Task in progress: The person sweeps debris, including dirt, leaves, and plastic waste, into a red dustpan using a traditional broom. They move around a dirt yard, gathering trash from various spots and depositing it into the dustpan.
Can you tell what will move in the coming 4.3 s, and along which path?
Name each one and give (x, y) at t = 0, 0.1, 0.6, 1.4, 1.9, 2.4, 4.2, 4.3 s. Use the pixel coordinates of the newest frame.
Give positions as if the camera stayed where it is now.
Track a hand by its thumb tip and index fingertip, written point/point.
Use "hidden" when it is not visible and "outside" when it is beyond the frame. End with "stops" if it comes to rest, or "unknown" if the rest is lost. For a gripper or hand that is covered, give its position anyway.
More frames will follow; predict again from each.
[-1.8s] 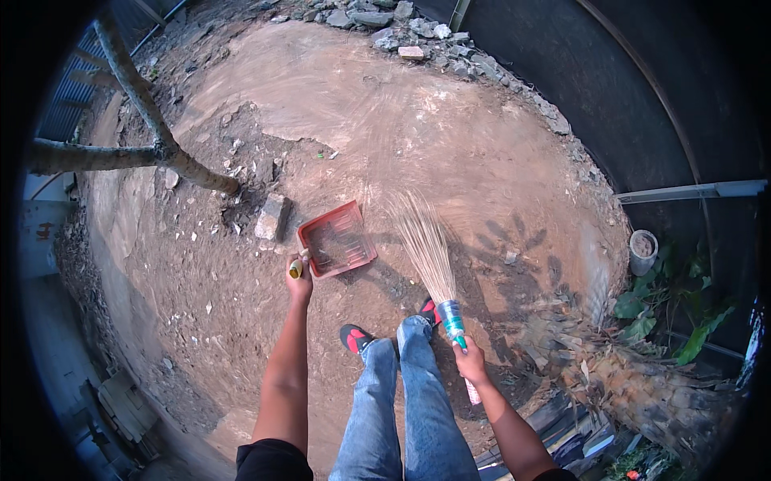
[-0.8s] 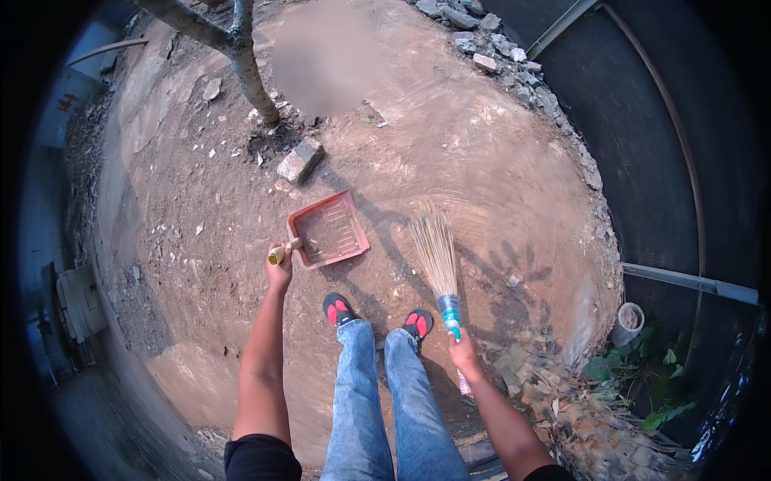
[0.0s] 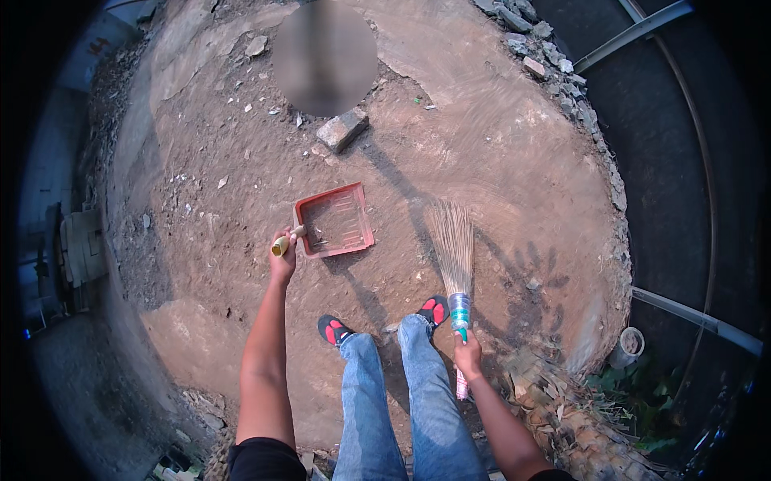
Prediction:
red dustpan with yellow handle: (333, 222) (334, 221) (312, 232) (304, 233) (297, 241) (279, 262) (275, 275) (276, 276)
straw broom with teal and pink handle: (457, 283) (421, 292) (433, 297) (447, 317) (353, 319) (414, 330) (328, 351) (342, 352)
left hand: (293, 237)/(290, 236) (294, 235)/(292, 235) (274, 246)/(272, 245) (269, 248)/(268, 245) (266, 258)/(264, 256) (251, 277)/(248, 276) (246, 285)/(242, 283) (246, 286)/(242, 284)
right hand: (458, 333)/(457, 337) (432, 342)/(434, 344) (428, 352)/(426, 355) (431, 362)/(432, 366) (374, 384)/(381, 381) (407, 377)/(413, 378) (338, 409)/(348, 407) (346, 406)/(355, 405)

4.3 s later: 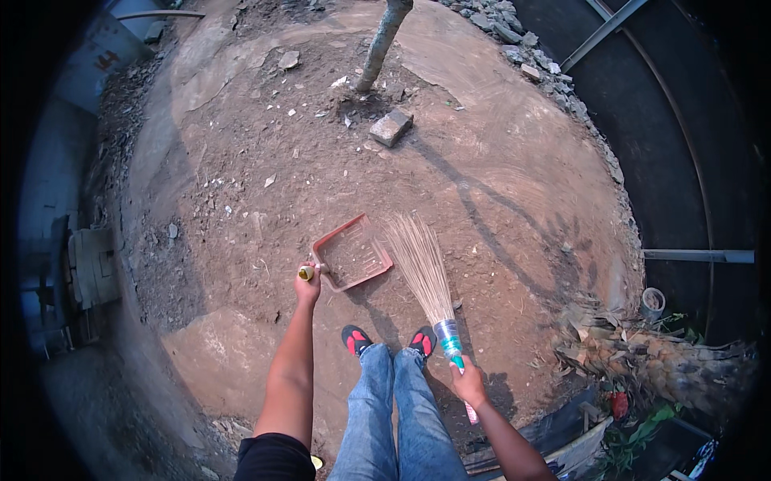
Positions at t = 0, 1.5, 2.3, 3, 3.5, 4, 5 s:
red dustpan with yellow handle: (351, 254) (326, 257) (295, 241) (286, 236) (246, 224) (152, 215) (93, 156)
straw broom with teal and pink handle: (438, 308) (403, 299) (362, 280) (332, 283) (326, 244) (193, 210) (105, 139)
left hand: (317, 268)/(312, 267) (288, 274)/(285, 273) (258, 263)/(254, 261) (253, 257)/(251, 258) (206, 260)/(215, 262) (142, 243)/(150, 248) (86, 174)/(89, 179)
right hand: (452, 363)/(458, 362) (431, 351)/(436, 347) (382, 336)/(391, 332) (381, 336)/(388, 332) (369, 304)/(375, 306) (207, 257)/(213, 260) (98, 145)/(102, 146)

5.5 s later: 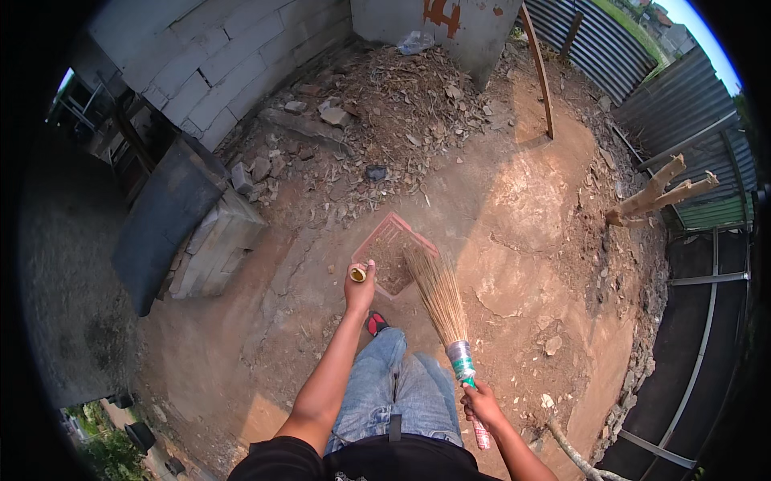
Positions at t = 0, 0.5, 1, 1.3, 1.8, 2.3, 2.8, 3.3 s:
red dustpan with yellow handle: (390, 254) (387, 130) (380, 24) (383, 5) outside (408, 49) (438, 133) (392, 324)
straw broom with teal and pink handle: (453, 334) (440, 190) (439, 76) (433, 57) (412, 49) (432, 89) (403, 200) (317, 366)
left hand: (371, 264)/(365, 273) (362, 141)/(357, 141) (378, 45)/(377, 36) (378, 35)/(382, 24) (369, 23)/(371, 17) (366, 54)/(367, 48) (409, 115)/(411, 109) (403, 285)/(407, 279)
right hand: (464, 387)/(463, 388) (453, 232)/(450, 240) (446, 94)/(443, 103) (433, 73)/(431, 79) (407, 61)/(405, 67) (407, 98)/(402, 106) (358, 205)/(351, 208) (284, 341)/(282, 335)

